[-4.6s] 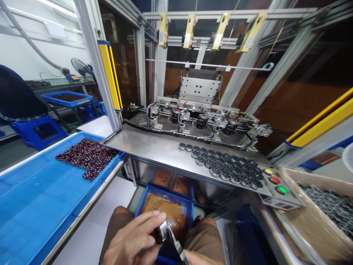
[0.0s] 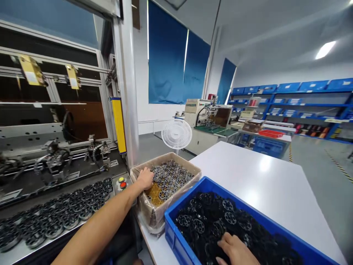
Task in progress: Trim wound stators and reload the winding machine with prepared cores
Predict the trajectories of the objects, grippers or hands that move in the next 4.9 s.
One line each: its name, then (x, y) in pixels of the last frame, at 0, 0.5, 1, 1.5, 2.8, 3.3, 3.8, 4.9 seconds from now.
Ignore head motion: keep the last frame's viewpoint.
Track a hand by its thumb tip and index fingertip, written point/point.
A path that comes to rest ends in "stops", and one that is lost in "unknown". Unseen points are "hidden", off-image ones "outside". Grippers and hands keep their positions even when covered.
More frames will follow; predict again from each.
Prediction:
silver metal stator core: hidden hidden (117, 255) outside outside outside outside outside
left hand: (155, 181)/(155, 175) (157, 176)/(156, 171) outside/(132, 235) outside outside unknown

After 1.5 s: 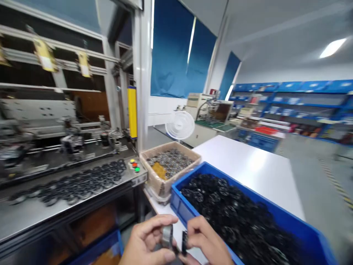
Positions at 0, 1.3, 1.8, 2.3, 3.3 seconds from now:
silver metal stator core: (167, 237) (172, 245) (176, 254) (166, 227) (174, 245)
black plastic end cap: (184, 243) (178, 248) (182, 260) (165, 232) (169, 245)
left hand: (175, 258)/(173, 222) outside/(175, 229) unknown
right hand: (186, 256)/(186, 255) (185, 253)/(180, 235) outside/(180, 248) (199, 194)/(199, 191) (183, 255)/(184, 259)

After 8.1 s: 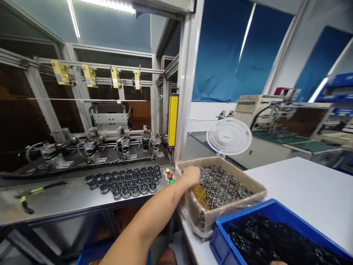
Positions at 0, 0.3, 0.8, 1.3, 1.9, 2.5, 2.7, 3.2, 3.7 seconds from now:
silver metal stator core: hidden (192, 251) outside outside outside outside outside outside outside
left hand: (206, 179)/(203, 175) outside/(199, 229) outside outside outside outside outside outside outside

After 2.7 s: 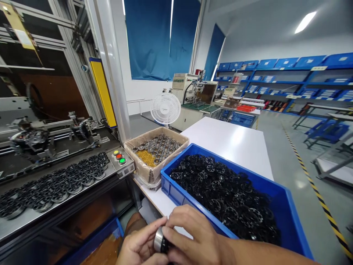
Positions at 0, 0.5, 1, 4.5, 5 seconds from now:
silver metal stator core: (158, 240) (152, 210) (150, 224) hidden hidden
black plastic end cap: (164, 244) (151, 215) (145, 226) hidden hidden
left hand: outside/(166, 223) (151, 215)/(155, 203) (157, 242)/(158, 210) (161, 155)/(159, 152) (136, 229)/(130, 201)
right hand: (169, 259)/(163, 232) (188, 172)/(188, 172) (188, 171)/(184, 169) (188, 187)/(184, 187) unknown

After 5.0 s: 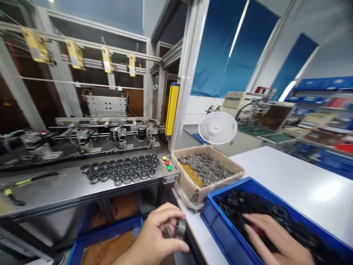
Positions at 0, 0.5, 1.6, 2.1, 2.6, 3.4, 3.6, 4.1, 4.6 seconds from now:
silver metal stator core: (180, 229) outside outside outside (207, 253) outside outside outside outside
black plastic end cap: hidden outside outside outside (205, 256) (205, 264) outside outside outside
left hand: (192, 252)/(186, 217) outside/(222, 264) outside/(223, 260) unknown

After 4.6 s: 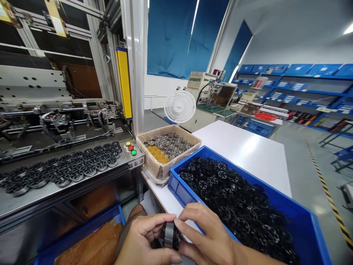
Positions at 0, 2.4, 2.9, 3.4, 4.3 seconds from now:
silver metal stator core: hidden hidden hidden (161, 163) (179, 229)
left hand: outside/(176, 217) (175, 159)/(174, 158) (169, 160)/(168, 157) (167, 168)/(163, 161) (184, 256)/(181, 214)

